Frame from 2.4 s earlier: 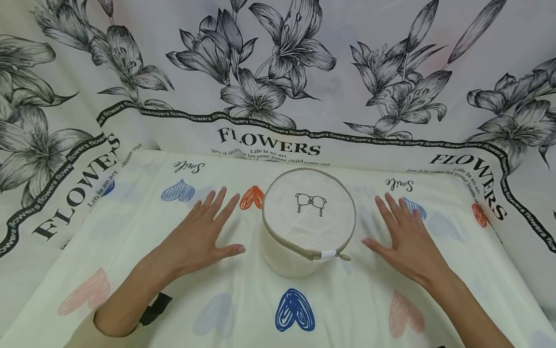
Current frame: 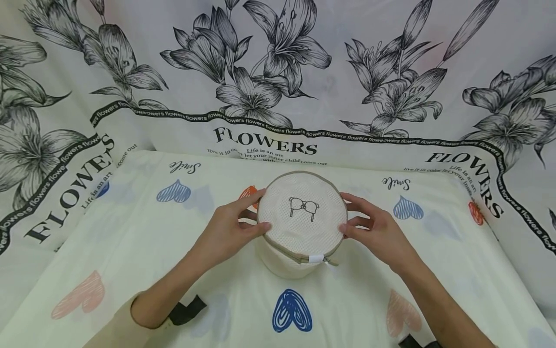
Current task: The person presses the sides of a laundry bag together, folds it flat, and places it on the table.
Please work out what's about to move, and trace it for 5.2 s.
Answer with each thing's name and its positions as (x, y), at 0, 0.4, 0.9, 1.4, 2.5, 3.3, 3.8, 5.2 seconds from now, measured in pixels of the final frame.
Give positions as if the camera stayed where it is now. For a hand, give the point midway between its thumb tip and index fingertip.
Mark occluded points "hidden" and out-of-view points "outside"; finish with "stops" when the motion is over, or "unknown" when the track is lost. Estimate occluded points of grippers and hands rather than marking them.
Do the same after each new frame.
round white mesh laundry bag: (301, 221) (301, 223) (299, 226) (300, 227) (298, 230) (297, 231) (295, 232) (297, 237)
left hand: (262, 210) (261, 211) (262, 214) (261, 215) (262, 220) (260, 221) (258, 222) (262, 229)
right hand: (335, 212) (332, 215) (328, 220) (329, 219) (325, 225) (320, 235) stops

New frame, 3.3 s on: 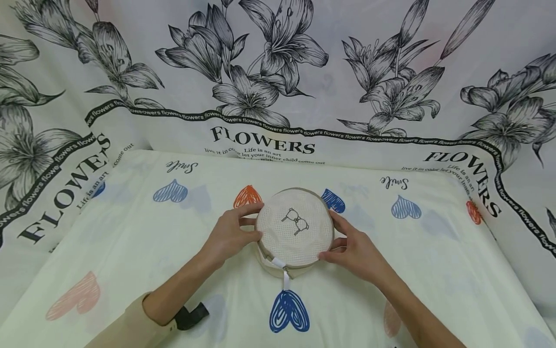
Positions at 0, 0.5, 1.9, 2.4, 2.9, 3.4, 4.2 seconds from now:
left hand: (257, 221) (255, 222) (259, 229) (278, 239) unknown
right hand: (318, 235) (314, 235) (315, 236) (303, 240) (295, 243) (294, 246) unknown

